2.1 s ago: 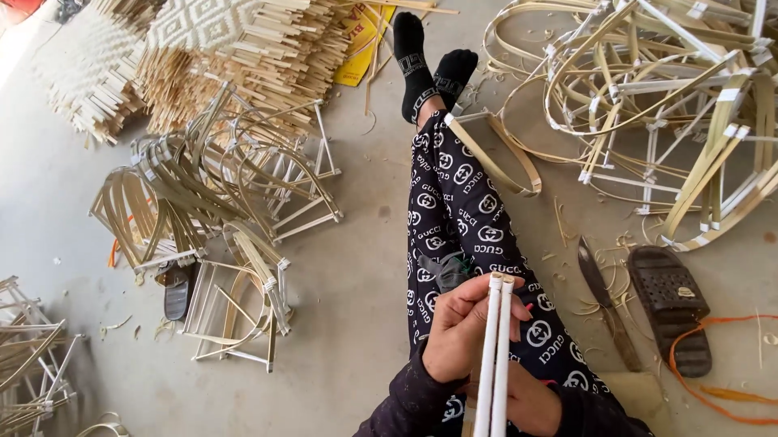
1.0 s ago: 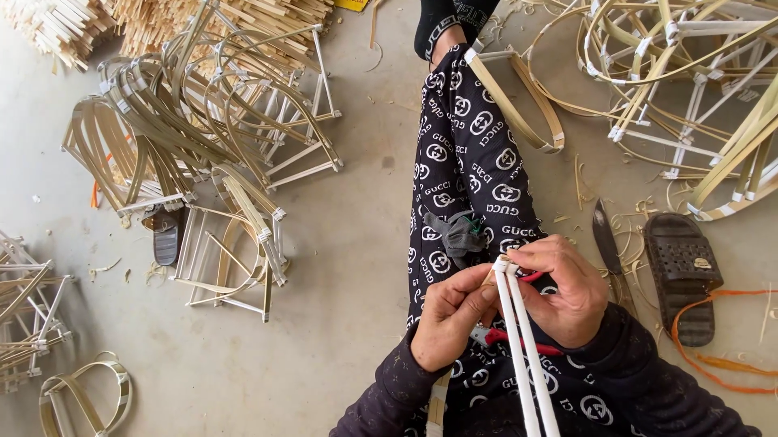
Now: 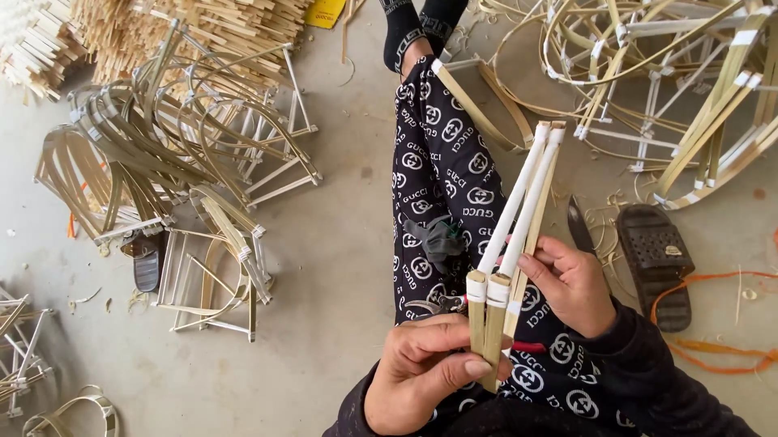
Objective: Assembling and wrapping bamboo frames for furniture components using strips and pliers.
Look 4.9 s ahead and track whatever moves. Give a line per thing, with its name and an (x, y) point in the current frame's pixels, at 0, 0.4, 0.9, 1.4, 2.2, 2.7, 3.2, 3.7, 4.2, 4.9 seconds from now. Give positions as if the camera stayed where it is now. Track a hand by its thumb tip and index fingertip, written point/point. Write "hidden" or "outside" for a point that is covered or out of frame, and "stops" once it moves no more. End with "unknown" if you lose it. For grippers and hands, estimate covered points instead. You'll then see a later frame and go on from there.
U-shaped bamboo frame with white crossbars: (511, 261) (504, 224) hidden hidden hidden hidden hidden hidden hidden hidden
U-shaped bamboo frame with white crossbars: (233, 237) (233, 237) (233, 237) (270, 257) (296, 269) (333, 273) (361, 365) (442, 320) (461, 270) (452, 321)
red-handled pruning shears: (468, 322) (468, 322) (468, 322) (468, 322) (468, 322) (466, 315) (487, 289) (486, 275) (524, 231) (518, 248)
left hand: (479, 362)/(502, 343) (440, 295)/(455, 259) (352, 284)/(347, 268) (324, 257)/(317, 245) (295, 237)/(306, 221) (283, 216)/(278, 192) (388, 259)/(407, 245) (436, 279)/(451, 264) (411, 323)/(406, 277) (465, 266)/(474, 250)
right hand: (522, 259)/(512, 245) (557, 244)/(541, 226) (594, 198)/(578, 194) (504, 277)/(487, 272) (500, 313)/(488, 287) (494, 339)/(456, 282) (511, 312)/(488, 255) (507, 275)/(501, 232) (497, 255)/(493, 217) (515, 291)/(505, 251)

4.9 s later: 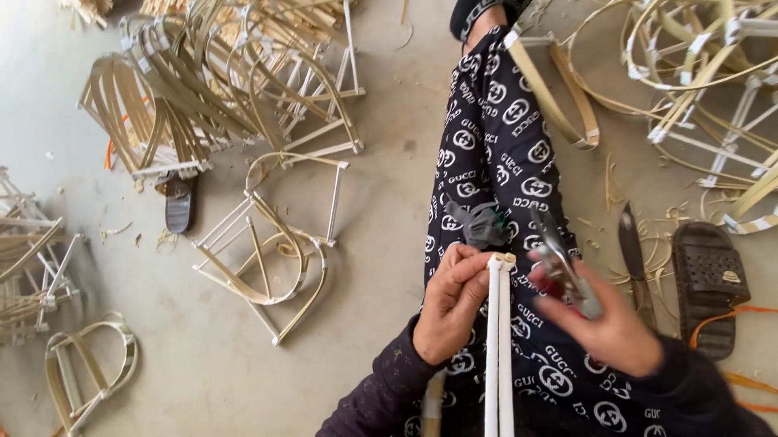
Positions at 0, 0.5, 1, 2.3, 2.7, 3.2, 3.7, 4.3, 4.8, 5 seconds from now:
U-shaped bamboo frame with white crossbars: (489, 352) (486, 360) (436, 283) (430, 324) (396, 328) (522, 334) (536, 334) (536, 329) (418, 251) (425, 250)
red-handled pruning shears: (559, 269) (523, 292) (477, 326) stops
gray cloth: (481, 223) (481, 223) (481, 223) (481, 223) (458, 221) (468, 257) (493, 245) (467, 371) (553, 245) (512, 242)
left hand: (492, 276)/(505, 260) (461, 293)/(479, 275) (365, 228)/(370, 200) (475, 305)/(484, 287) (430, 298)/(438, 275) (452, 297)/(457, 270) (439, 294)/(479, 280) (452, 292)/(467, 270) (430, 289)/(405, 255) (441, 287)/(421, 253)
right hand: (540, 306)/(535, 263) (529, 323)/(528, 252) (533, 349)/(518, 289) (479, 343)/(465, 335) (463, 244)/(462, 217) (449, 263)/(458, 243) (487, 259)/(494, 244) (465, 366)/(459, 355) (567, 250)/(569, 238) (507, 245)/(514, 229)

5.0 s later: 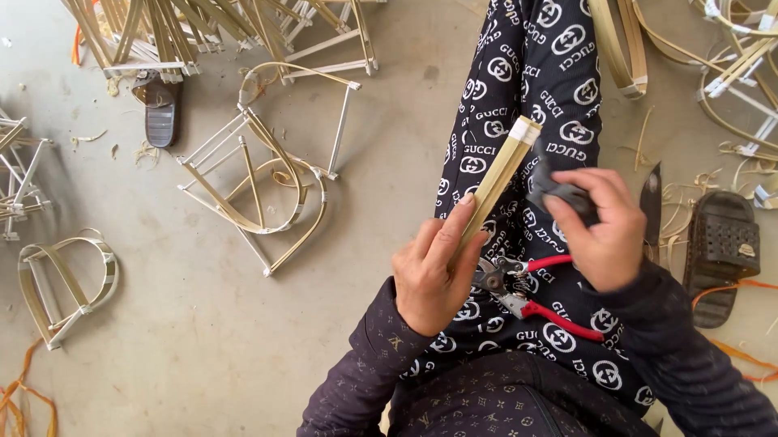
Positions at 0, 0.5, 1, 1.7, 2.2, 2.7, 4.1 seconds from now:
U-shaped bamboo frame with white crossbars: (492, 188) (473, 183) (495, 168) (501, 165) (487, 134) hidden hidden
U-shaped bamboo frame with white crossbars: (239, 174) (239, 174) (239, 174) (239, 174) (239, 174) (239, 174) (405, 144)
gray cloth: (562, 194) (475, 224) (481, 240) (526, 219) (546, 210) (638, 166) (518, 207)
left hand: (479, 235)/(466, 194) (452, 240)/(432, 202) (423, 270)/(381, 260) (446, 261)/(416, 249) (387, 234)/(363, 194) (328, 207)/(292, 186) (393, 236)/(383, 201)
right hand: (552, 197)/(564, 180) (463, 239)/(459, 223) (474, 250)/(473, 220) (449, 254)/(448, 241) (527, 203)/(512, 205) (660, 158)/(637, 153) (458, 254)/(449, 228)

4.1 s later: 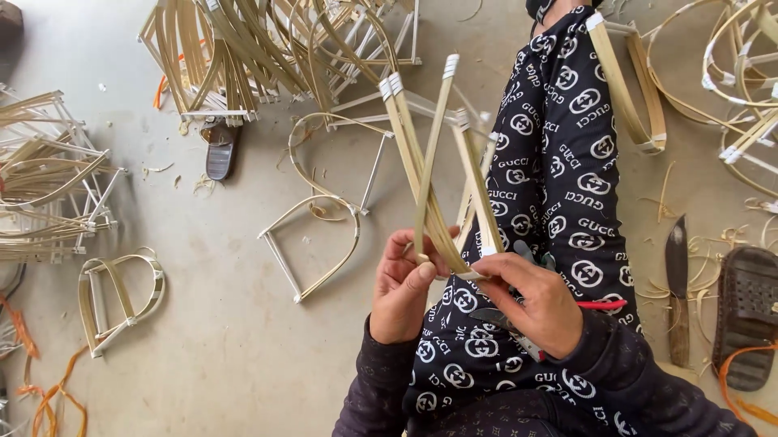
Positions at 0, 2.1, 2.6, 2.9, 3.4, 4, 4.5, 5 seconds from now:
U-shaped bamboo frame with white crossbars: (440, 188) hidden hidden hidden (556, 200) (562, 204) (568, 260) (519, 297)
thin single bamboo arch frame: (444, 152) outside hidden hidden hidden hidden hidden hidden
right hand: (484, 290)/(477, 264) outside outside (739, 236)/(725, 207) (639, 225)/(607, 204) (673, 298)/(668, 272) (610, 394)/(608, 355) (554, 421)/(556, 403)

